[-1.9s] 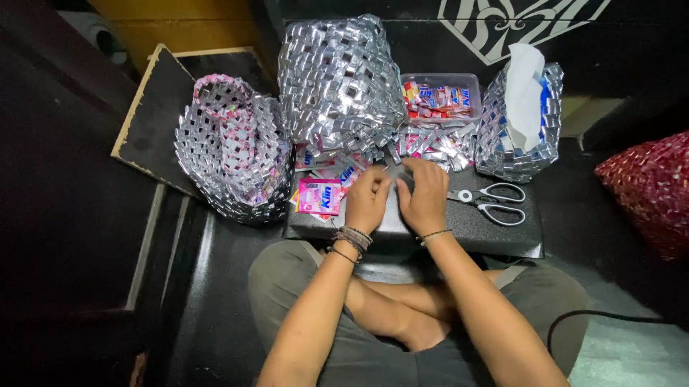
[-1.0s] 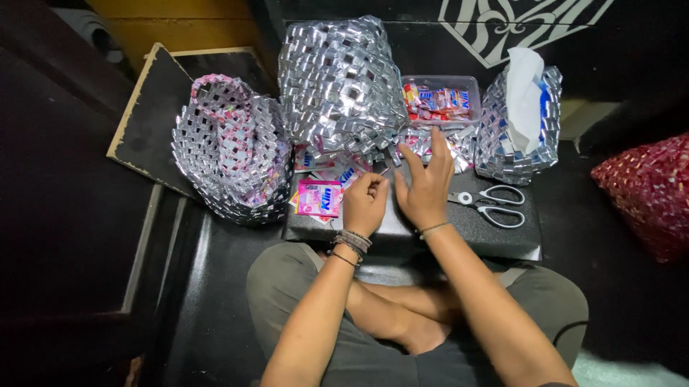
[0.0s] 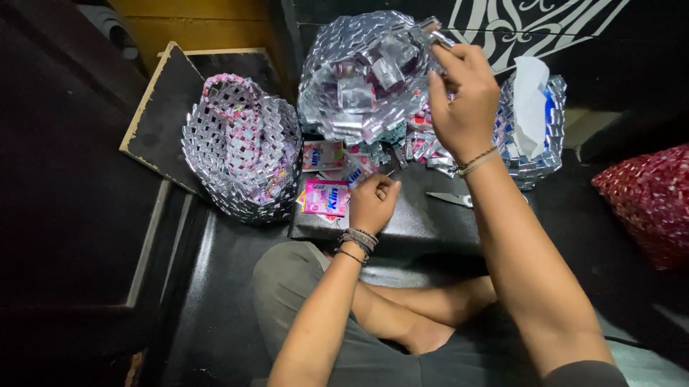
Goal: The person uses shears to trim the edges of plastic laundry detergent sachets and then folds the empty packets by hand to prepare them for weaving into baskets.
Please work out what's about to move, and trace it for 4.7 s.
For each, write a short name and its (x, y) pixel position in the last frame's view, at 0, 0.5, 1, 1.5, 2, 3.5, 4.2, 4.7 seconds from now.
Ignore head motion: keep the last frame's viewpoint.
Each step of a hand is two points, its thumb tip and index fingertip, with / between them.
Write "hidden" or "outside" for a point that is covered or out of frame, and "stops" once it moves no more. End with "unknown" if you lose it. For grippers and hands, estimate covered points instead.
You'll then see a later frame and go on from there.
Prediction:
silver woven basket: (366, 77) (435, 161) (412, 189) (417, 191) (425, 191) (444, 223) (422, 153) (424, 149)
left hand: (396, 184)/(392, 188) (338, 200)/(325, 165) (372, 223)/(329, 195) (380, 243)/(346, 194) (393, 242)/(353, 195) (411, 256)/(389, 188) (407, 190)/(348, 149) (402, 190)/(347, 150)
right hand: (434, 69)/(432, 45) (523, 173)/(510, 155) (479, 215)/(485, 191) (457, 229)/(480, 208) (463, 224)/(479, 195) (511, 226)/(485, 208) (480, 176)/(468, 157) (448, 184)/(468, 166)

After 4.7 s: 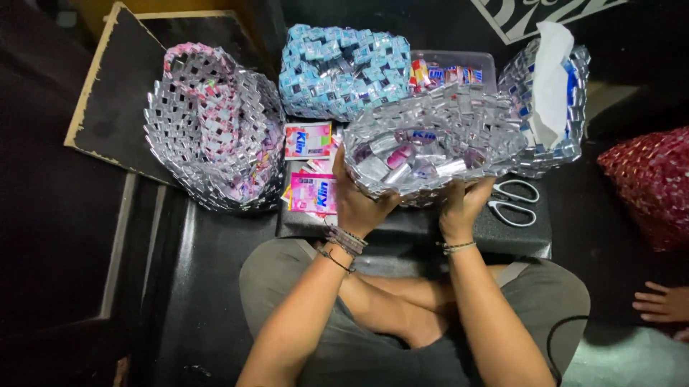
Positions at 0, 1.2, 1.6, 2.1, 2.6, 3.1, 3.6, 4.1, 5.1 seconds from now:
silver woven basket: (433, 145) (624, 235) outside (576, 194) (584, 199) stops
left hand: (404, 188)/(341, 143) (531, 244)/(504, 159) (522, 219)/(521, 170) (508, 205)/(502, 167) (501, 198)/(496, 168) (341, 189)/(327, 174) (341, 204)/(307, 170) (354, 203)/(330, 161) (327, 195)/(316, 177)
right hand: (455, 180)/(477, 156) (628, 270)/(659, 273) (644, 260)/(649, 279) (545, 229)/(566, 231) (564, 236)/(607, 245) (389, 212)/(390, 201) (349, 208)/(345, 180) (357, 201)/(366, 178) (358, 201)/(369, 173)

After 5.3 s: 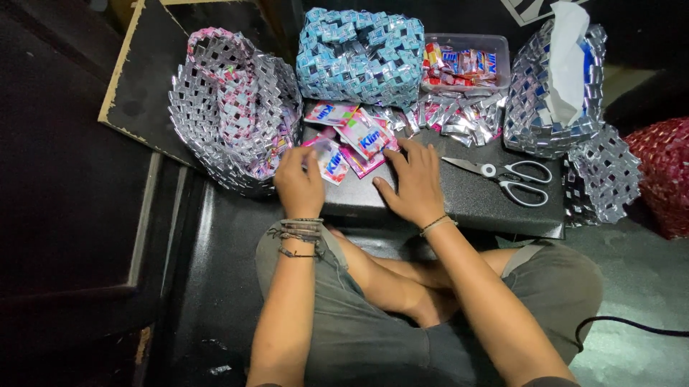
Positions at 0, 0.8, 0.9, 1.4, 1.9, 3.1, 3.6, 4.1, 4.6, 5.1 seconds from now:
bright pink detergent sachet: (318, 143) (438, 168) (440, 168) (431, 170) (423, 173) (445, 164) (404, 168) (405, 165) (395, 160) (398, 160)
black and white shears: (503, 177) (503, 177) (503, 177) (503, 177) (503, 177) (503, 177) (497, 173) (480, 181) (449, 211) (444, 213)
left hand: (313, 153)/(314, 153) (420, 182)/(433, 179) (419, 182)/(431, 169) (410, 169)/(409, 173) (413, 169)/(413, 171) (435, 192)/(418, 155) (404, 169)/(401, 174) (399, 167)/(397, 170) stops
right hand: (375, 180)/(386, 154) (449, 165)/(445, 166) (448, 167)/(445, 169) (443, 166)/(441, 172) (443, 171)/(437, 182) (446, 172)/(447, 170) (493, 179)/(492, 167) (494, 203)/(498, 174) (442, 228)/(445, 207) (434, 228)/(441, 204)

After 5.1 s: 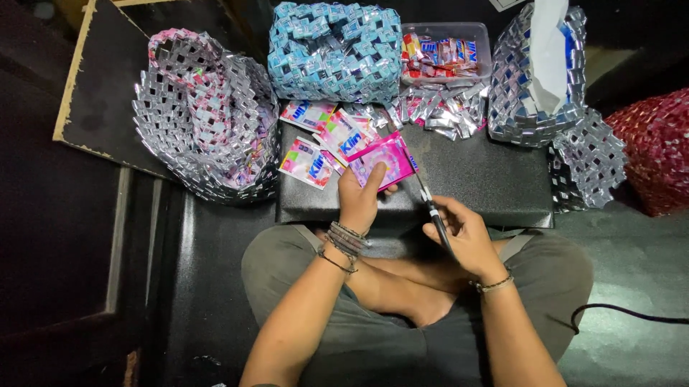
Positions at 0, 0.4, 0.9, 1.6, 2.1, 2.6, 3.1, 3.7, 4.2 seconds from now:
bright pink detergent sachet: (382, 162) (383, 165) (382, 174) (383, 177) (386, 177) (388, 178) (389, 180) (386, 174) (385, 173)
black and white shears: (433, 209) (436, 208) (434, 213) (434, 213) (432, 211) (432, 211) (433, 210) (456, 190) (452, 177)
left hand: (383, 164)/(382, 169) (381, 170)/(378, 167) (374, 159)/(371, 159) (379, 161)/(374, 166) (382, 163)/(379, 167) (384, 163)/(381, 167) (389, 163)/(384, 166) (379, 159)/(378, 161) (378, 164)/(375, 161)
right hand: (424, 227)/(429, 201) (429, 227)/(435, 203) (428, 232)/(431, 208) (428, 232)/(430, 209) (425, 228)/(428, 207) (424, 225)/(425, 205) (423, 224)/(425, 204) (445, 212)/(468, 187) (462, 199)/(464, 172)

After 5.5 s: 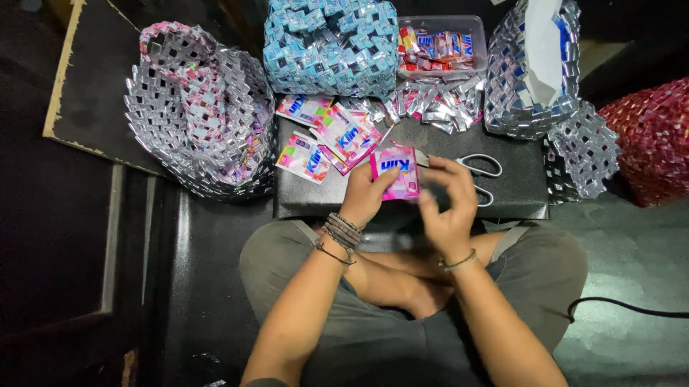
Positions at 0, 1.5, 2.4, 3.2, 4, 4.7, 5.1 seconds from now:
bright pink detergent sachet: (394, 173) (397, 172) (381, 162) (384, 164) (388, 167) stops
black and white shears: (458, 172) (447, 173) (438, 204) (438, 202) (438, 201) (436, 198) (435, 193)
left hand: (395, 171)/(397, 175) (402, 169)/(396, 163) (381, 159)/(381, 163) (381, 163)/(377, 163) (388, 166)/(385, 159) stops
right hand: (422, 191)/(422, 176) (462, 193)/(463, 167) (431, 230)/(436, 193) (435, 224)/(437, 195) (434, 220)/(435, 195) (431, 212)/(431, 189) (430, 209)/(436, 187)

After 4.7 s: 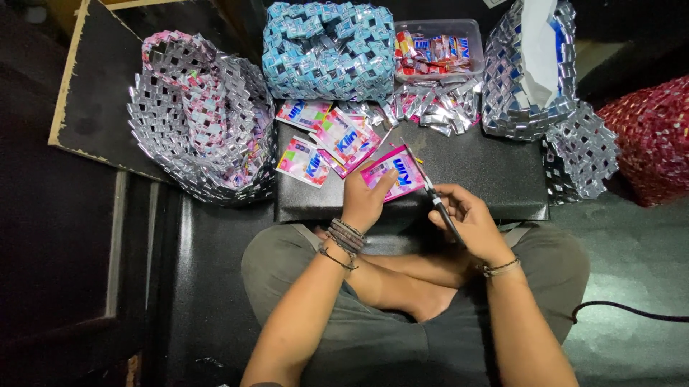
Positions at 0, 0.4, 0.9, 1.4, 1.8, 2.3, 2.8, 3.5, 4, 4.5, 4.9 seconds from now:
bright pink detergent sachet: (392, 174) (390, 170) (387, 165) (389, 166) (413, 162) (412, 180) (407, 175) (407, 175) (404, 178) stops
black and white shears: (436, 199) (435, 194) (467, 175) (473, 166) stops
left hand: (393, 171)/(391, 166) (388, 173)/(386, 165) (385, 170)/(383, 159) (383, 169)/(382, 165) (395, 169)/(393, 166) (403, 184)/(396, 188) (393, 170)/(391, 172) (393, 171)/(391, 166) (380, 168)/(388, 161) (397, 170)/(396, 170) (400, 173)/(397, 169)
right hand: (431, 213)/(431, 190) (430, 210)/(436, 188) (477, 195)/(482, 171) (437, 177)/(440, 163) (422, 162)/(420, 168) (443, 168)/(440, 169) (432, 183)/(437, 172) (416, 167)/(412, 164) (416, 170)/(410, 165) (418, 169)/(406, 167) (404, 167)/(401, 166)

